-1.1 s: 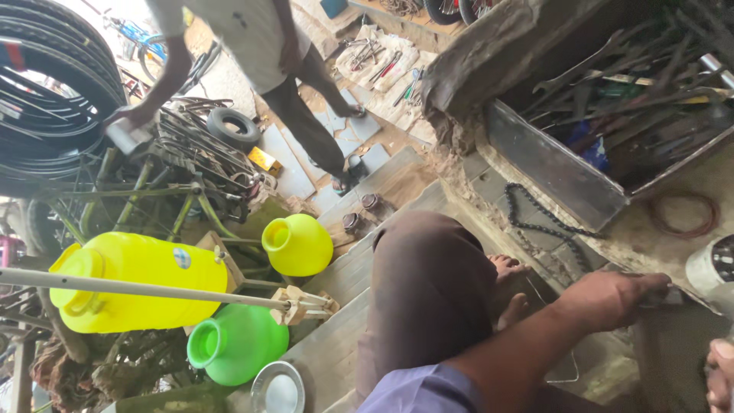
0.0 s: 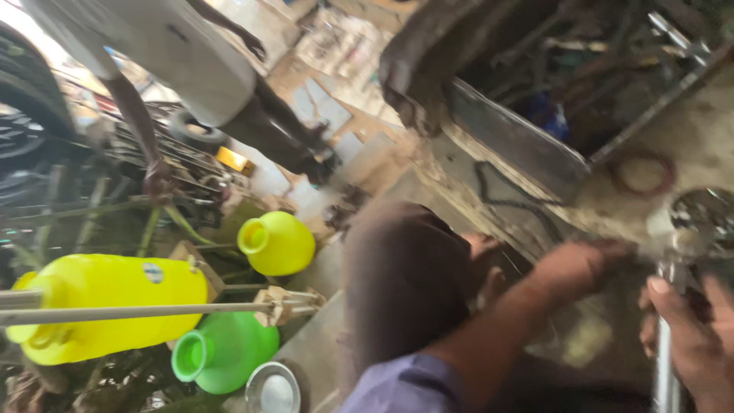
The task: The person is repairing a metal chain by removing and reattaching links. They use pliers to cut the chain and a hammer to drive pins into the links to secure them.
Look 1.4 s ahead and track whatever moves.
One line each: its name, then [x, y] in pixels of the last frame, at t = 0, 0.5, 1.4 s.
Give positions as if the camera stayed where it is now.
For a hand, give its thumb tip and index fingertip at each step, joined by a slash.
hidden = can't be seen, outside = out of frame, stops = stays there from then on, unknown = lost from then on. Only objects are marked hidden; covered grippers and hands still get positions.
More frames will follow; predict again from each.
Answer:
metal-handled hammer: [667, 327] [657, 321] [617, 340]
left hand: [614, 267]/[642, 241] [573, 255]/[601, 238] [572, 249]/[586, 229]
right hand: [654, 288]/[658, 283] [641, 279]/[641, 255] [609, 292]/[628, 278]

